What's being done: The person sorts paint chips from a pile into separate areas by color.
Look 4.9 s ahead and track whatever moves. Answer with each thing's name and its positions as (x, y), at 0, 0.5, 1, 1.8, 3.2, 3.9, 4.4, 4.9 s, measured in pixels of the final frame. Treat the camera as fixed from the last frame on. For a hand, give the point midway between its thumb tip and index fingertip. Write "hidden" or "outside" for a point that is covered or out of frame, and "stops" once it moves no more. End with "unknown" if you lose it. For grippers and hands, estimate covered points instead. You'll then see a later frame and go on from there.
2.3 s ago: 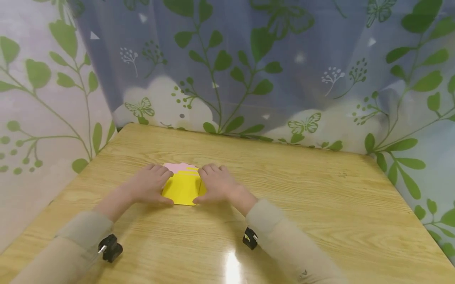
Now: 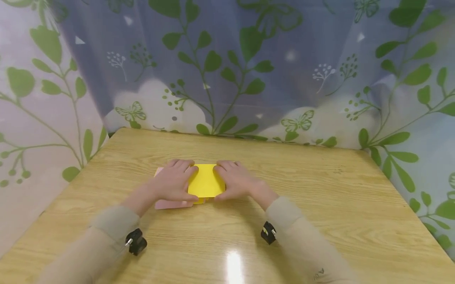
yellow paint chip: (205, 181) (238, 178) (257, 180) (261, 180) stops
pink paint chip: (173, 200) (173, 200) (173, 200) (173, 200) (173, 200) (177, 194) (178, 192) (187, 185)
left hand: (200, 182) (230, 178) (247, 180) (242, 172) (176, 186) (176, 191) (175, 191) (185, 186)
right hand: (215, 181) (244, 179) (261, 180) (260, 173) (203, 179) (188, 190) (190, 188) (196, 185)

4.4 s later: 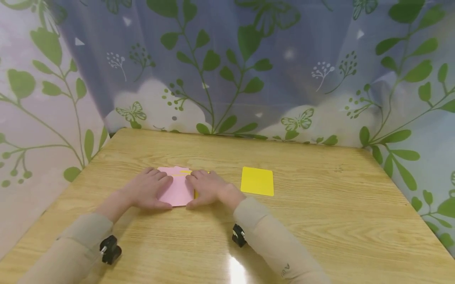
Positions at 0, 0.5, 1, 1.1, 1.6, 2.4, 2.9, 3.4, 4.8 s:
pink paint chip: (177, 191) (186, 184) (213, 187) (218, 189) (246, 201) (263, 211) (262, 207) stops
left hand: (175, 191) (185, 185) (208, 187) (213, 188) (238, 199) (253, 208) (252, 205) (245, 197) (182, 185)
right hand: (189, 187) (196, 185) (218, 186) (224, 187) (247, 201) (261, 209) (262, 206) (255, 198) (202, 182)

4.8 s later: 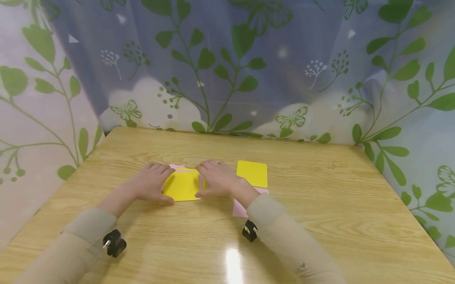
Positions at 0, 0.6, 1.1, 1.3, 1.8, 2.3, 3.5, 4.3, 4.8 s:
yellow paint chip: (181, 186) (180, 187) (181, 187) (181, 187) (181, 188) (181, 186) (199, 179) (233, 170) (249, 168)
left hand: (178, 183) (178, 186) (179, 186) (179, 186) (179, 186) (180, 186) (193, 181) (226, 172) (242, 170)
right hand: (198, 179) (193, 185) (193, 185) (193, 185) (193, 185) (192, 183) (209, 179) (238, 172) (253, 170)

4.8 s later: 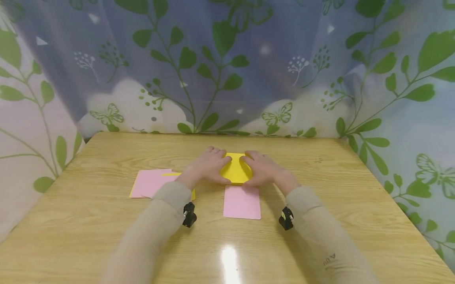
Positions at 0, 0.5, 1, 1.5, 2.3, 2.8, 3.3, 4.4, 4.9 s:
left hand: (231, 170) (236, 171) (236, 171) (235, 172) (206, 169) (188, 176) (173, 187) stops
right hand: (241, 169) (245, 171) (244, 172) (244, 172) (221, 168) (203, 174) (188, 182) (184, 187) (184, 184)

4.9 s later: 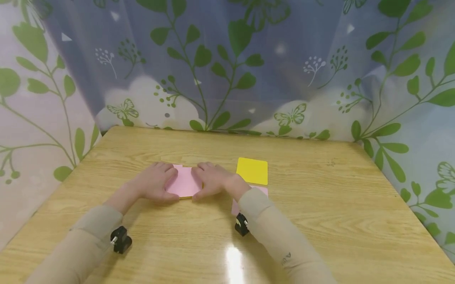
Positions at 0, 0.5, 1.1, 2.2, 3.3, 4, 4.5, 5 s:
pink paint chip: (183, 181) (199, 179) (223, 178) (254, 198) (252, 201) (245, 200) stops
left hand: (182, 183) (196, 180) (218, 180) (245, 199) (245, 200) (234, 190) unknown
right hand: (195, 181) (208, 178) (229, 179) (255, 198) (255, 199) (244, 185) (226, 175) (207, 176)

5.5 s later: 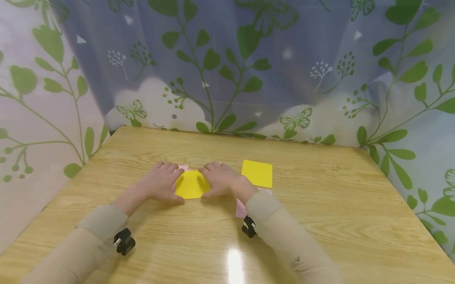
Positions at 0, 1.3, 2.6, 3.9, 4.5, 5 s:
yellow paint chip: (191, 185) (188, 185) (187, 183) (227, 172) (245, 170) (255, 169)
left hand: (186, 184) (188, 184) (189, 183) (220, 174) (238, 171) (246, 170)
right hand: (202, 180) (197, 182) (195, 183) (234, 174) (252, 172) (260, 171)

